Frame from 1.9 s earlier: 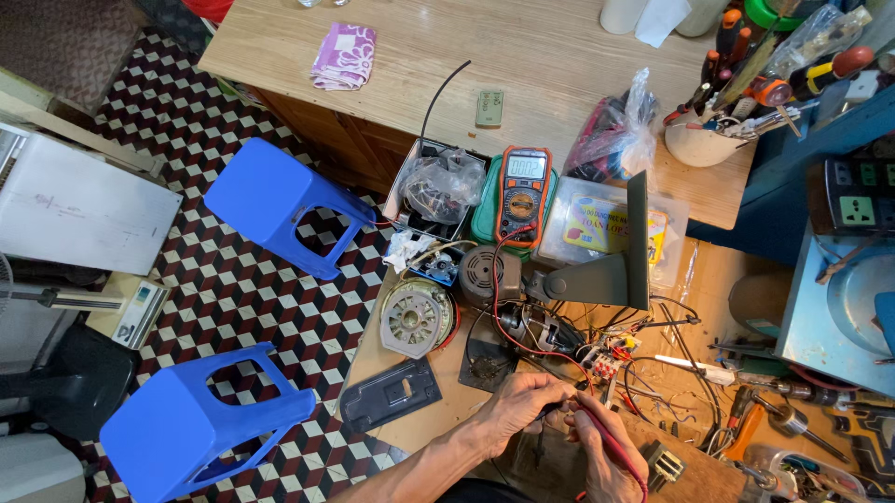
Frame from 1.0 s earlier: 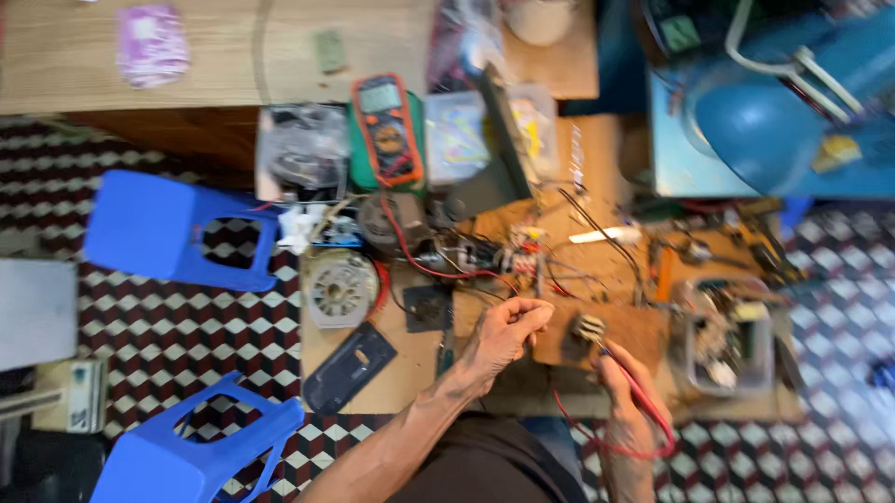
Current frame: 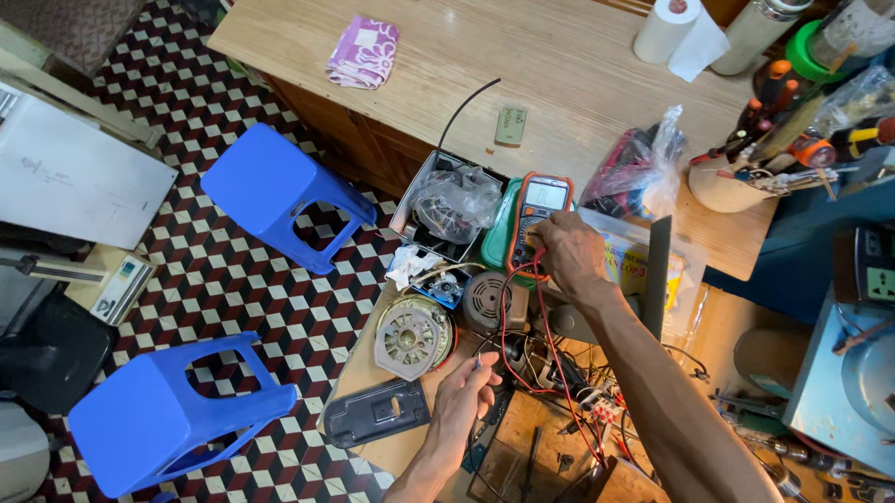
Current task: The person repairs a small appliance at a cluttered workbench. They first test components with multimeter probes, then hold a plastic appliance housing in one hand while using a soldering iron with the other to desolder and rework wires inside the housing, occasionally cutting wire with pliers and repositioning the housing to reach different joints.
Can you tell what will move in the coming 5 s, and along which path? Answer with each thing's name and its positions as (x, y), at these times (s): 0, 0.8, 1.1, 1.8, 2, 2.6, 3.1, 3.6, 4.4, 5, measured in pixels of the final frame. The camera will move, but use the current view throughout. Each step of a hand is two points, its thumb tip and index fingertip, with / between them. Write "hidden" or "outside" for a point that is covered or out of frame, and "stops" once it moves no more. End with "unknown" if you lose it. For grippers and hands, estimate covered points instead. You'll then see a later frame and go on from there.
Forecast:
red multimeter probe: (540, 257) (553, 273) outside outside outside outside outside outside stops
black multimeter probe: (480, 358) (465, 377) (540, 431) outside outside (595, 502) outside stops
left hand: (485, 366)/(495, 357) (476, 384)/(485, 373) (553, 433)/(560, 428) outside outside outside/(618, 502) (623, 502)/(621, 498) stops
right hand: (535, 241)/(538, 233) (536, 249)/(539, 242) outside/(618, 493) outside outside outside outside stops

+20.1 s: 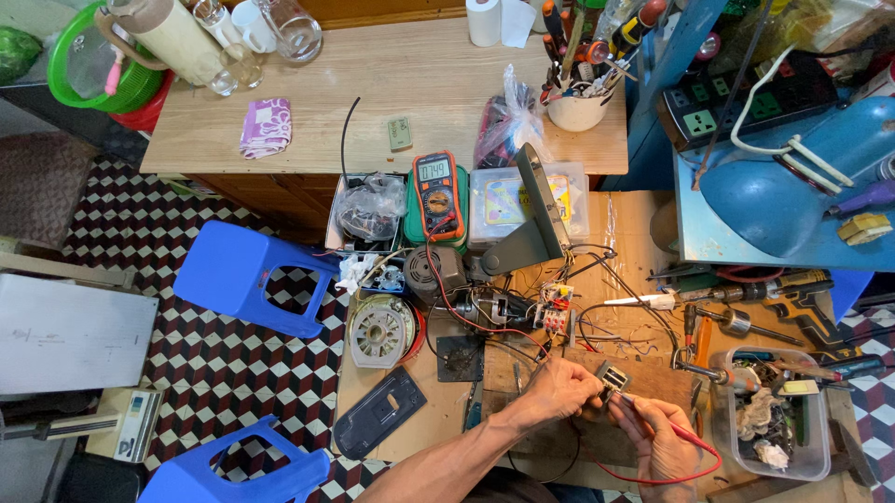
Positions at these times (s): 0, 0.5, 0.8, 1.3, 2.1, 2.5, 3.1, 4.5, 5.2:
red multimeter probe: (664, 422) (664, 421) (664, 421) (665, 423) (554, 420) (453, 348) (469, 357) stops
black multimeter probe: (580, 387) (580, 386) (580, 386) (580, 388) (532, 440) (444, 366) (434, 373) stops
small transformer: (613, 377) (613, 377) (613, 377) (613, 377) hidden hidden (606, 389) (738, 259) (821, 241)
left hand: (597, 387)/(596, 392) (597, 385)/(597, 392) (597, 385)/(596, 392) (598, 384)/(598, 392) (532, 368)/(568, 397) (468, 367)/(466, 371) (582, 417)/(579, 359) (771, 266)/(750, 237) (763, 342)/(759, 331)
right hand: (646, 405)/(645, 404) (646, 404)/(646, 403) (646, 404)/(645, 403) (648, 404)/(646, 404) (550, 419)/(548, 384) (544, 401)/(546, 368) (623, 383)/(612, 376) (838, 414)/(814, 408) (754, 402)/(724, 420)

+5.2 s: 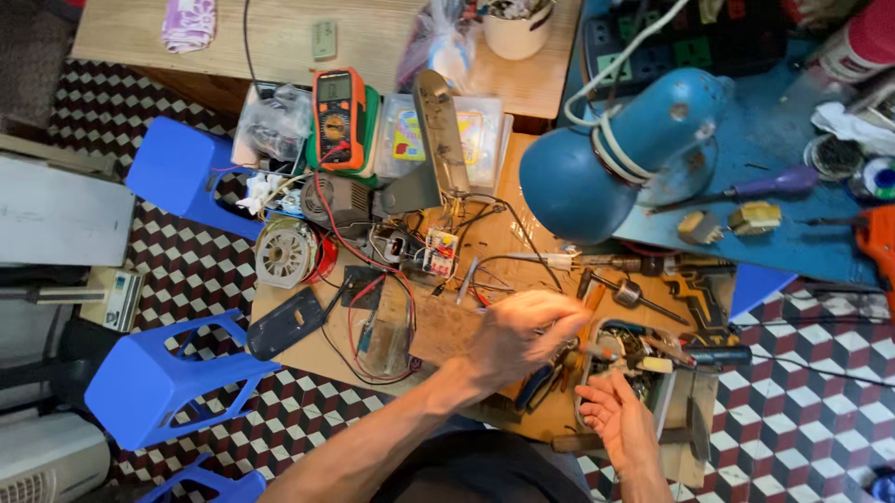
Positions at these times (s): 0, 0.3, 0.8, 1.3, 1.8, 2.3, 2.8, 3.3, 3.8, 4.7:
grey plastic appliance housing: (432, 156) (432, 156) (437, 147) (444, 152) (447, 185) (448, 193) (442, 183) (448, 183) (450, 199) (452, 188)
orange-handled soldering iron: (618, 355) (618, 355) (618, 355) (611, 353) (588, 298) (534, 257) (547, 276) (535, 277) (535, 284) (520, 285)
left hand: (573, 323)/(578, 313) (387, 242)/(396, 250) (445, 122)/(444, 128) (444, 123)/(451, 127) (447, 186)/(456, 180) (416, 147)/(453, 155) (423, 136)/(443, 138) (444, 151)/(462, 148) (456, 182)/(468, 155) (458, 163)/(467, 145)
right hand: (618, 371)/(592, 381) (614, 348)/(575, 362) (615, 345)/(581, 348) (617, 348)/(603, 348) (603, 306)/(607, 295) (534, 259)/(546, 244) (551, 279)/(559, 271) (542, 277)/(548, 276) (546, 284)/(548, 286) (526, 286)/(534, 284)

